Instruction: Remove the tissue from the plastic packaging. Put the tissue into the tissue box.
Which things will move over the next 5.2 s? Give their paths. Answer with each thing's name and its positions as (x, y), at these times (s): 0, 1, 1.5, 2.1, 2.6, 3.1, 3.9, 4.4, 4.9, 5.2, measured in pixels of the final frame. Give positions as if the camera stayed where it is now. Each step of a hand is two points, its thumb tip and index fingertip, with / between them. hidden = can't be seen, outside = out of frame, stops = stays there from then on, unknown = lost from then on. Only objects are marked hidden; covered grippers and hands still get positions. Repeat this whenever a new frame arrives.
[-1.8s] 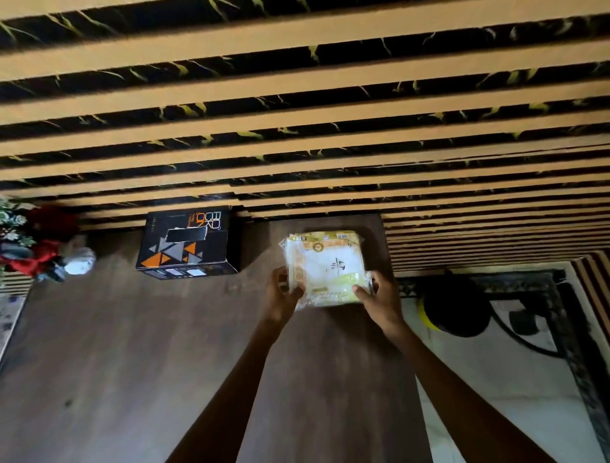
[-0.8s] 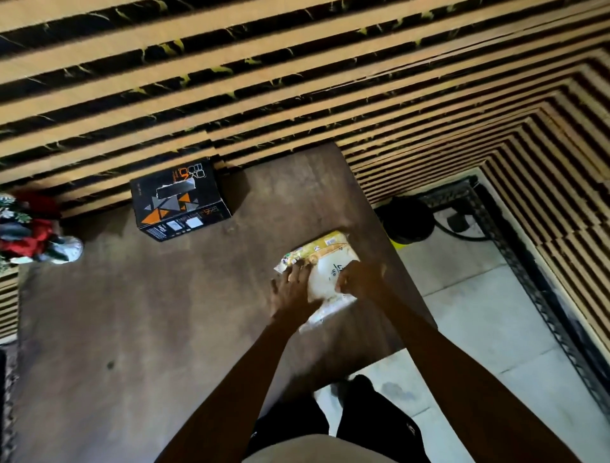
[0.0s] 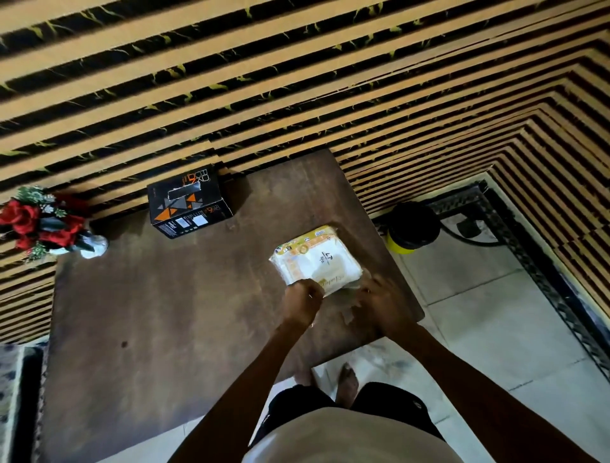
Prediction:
clear plastic packaging with yellow print: (317, 263) (320, 264) (324, 260) (300, 254) (318, 223) (324, 228) stops
stack of white tissues with orange border: (320, 263) (317, 255) (317, 254) (341, 250) (349, 266) (334, 287) (338, 284) stops
black tissue box with orange and grey triangles: (189, 201) (189, 201) (189, 201) (189, 201) (189, 201) (189, 201) (186, 198) (196, 217) (214, 289) (212, 298)
left hand: (317, 294)/(323, 297) (302, 262)/(290, 247) unknown
right hand: (361, 310)/(361, 306) (326, 255)/(331, 265) (332, 256)/(329, 266) (353, 245)/(359, 238) (361, 256)/(363, 244) (348, 270)/(357, 261) (213, 198)/(231, 185) (208, 226)/(225, 211) (238, 325)/(253, 289) (245, 319)/(257, 288)

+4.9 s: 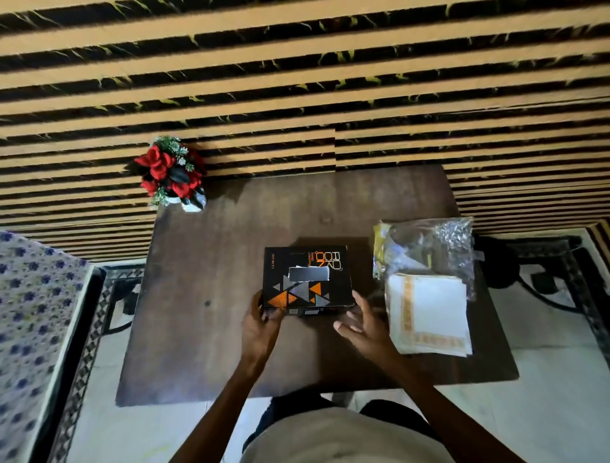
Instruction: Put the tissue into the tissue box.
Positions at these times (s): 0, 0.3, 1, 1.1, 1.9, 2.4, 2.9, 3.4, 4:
stack of white tissues with orange border: (429, 314) (429, 314) (429, 314) (429, 314) (429, 314) (427, 314) (418, 315) (361, 310) (354, 301)
black tissue box with orange and grey triangles: (307, 280) (301, 292) (286, 293) (283, 294) (280, 304) (294, 304) (291, 307) (284, 306) (281, 308)
left hand: (285, 307)/(273, 288) (283, 314)/(256, 297) (311, 334)/(310, 265) (308, 335)/(308, 266) (331, 305)/(329, 281) (347, 332)/(333, 266) (343, 341)/(328, 267) (338, 340)/(330, 263) (334, 302)/(328, 279)
right hand: (334, 326)/(351, 293) (340, 321)/(354, 293) (335, 295)/(334, 285) (332, 298)/(332, 287) (363, 293)/(369, 290) (449, 319)/(451, 322) (442, 320)/(437, 313) (382, 312)/(376, 312) (373, 296)/(374, 286)

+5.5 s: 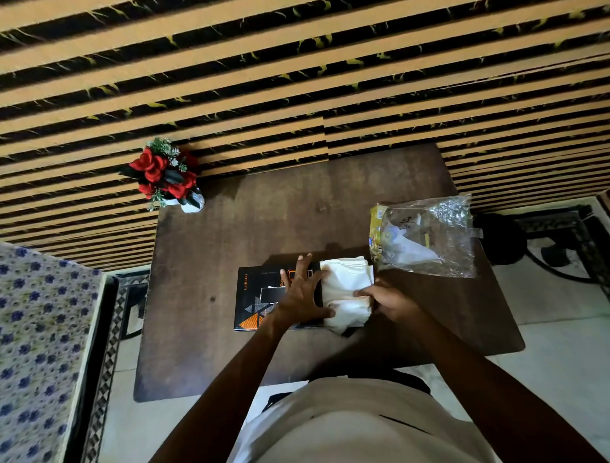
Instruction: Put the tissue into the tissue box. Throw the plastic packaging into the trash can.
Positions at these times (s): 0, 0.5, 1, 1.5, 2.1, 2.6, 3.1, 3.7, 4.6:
stack of white tissues with orange border: (345, 294) (340, 294) (338, 297) (334, 296) (330, 294) hidden hidden hidden hidden
black tissue box with orange and grey triangles: (279, 297) (279, 297) (278, 297) (277, 297) (278, 295) (278, 298) (278, 298) (275, 293) (281, 258)
left hand: (334, 312)/(326, 270) (326, 292)/(326, 275) (324, 304)/(327, 276) (319, 306)/(321, 269) (309, 328)/(298, 261) (285, 328)/(275, 260) (335, 331)/(328, 266) (322, 299)/(322, 279) (254, 263)/(245, 246)
right hand: (354, 299)/(355, 294) (342, 298)/(333, 293) (334, 316)/(330, 295) (324, 308)/(326, 291) (330, 284)/(331, 283) (314, 307)/(311, 298) (351, 303)/(362, 290) (328, 301)/(337, 293) (303, 268)/(317, 245)

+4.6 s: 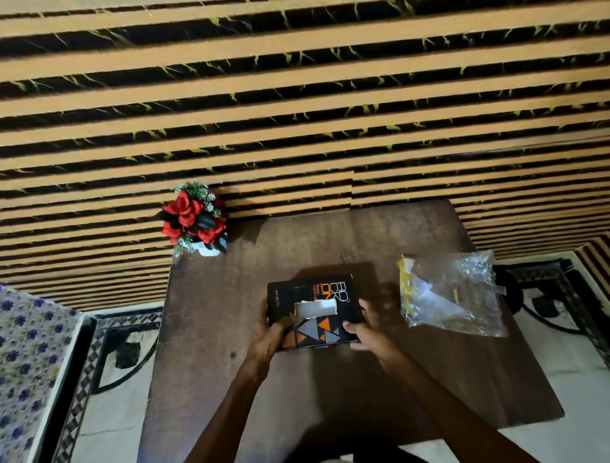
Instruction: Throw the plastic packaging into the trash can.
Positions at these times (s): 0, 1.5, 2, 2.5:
clear plastic packaging with yellow print: (452, 293) (453, 290) (477, 292) (547, 279)
black tissue box with orange and grey triangles: (315, 311) (311, 224) stops
left hand: (295, 319)/(284, 299) (384, 285)/(376, 269) (457, 305)/(455, 293) (554, 279)/(531, 260)
right hand: (345, 325)/(355, 299) (430, 296)/(434, 286) (478, 285)/(483, 268) (576, 287)/(582, 274)

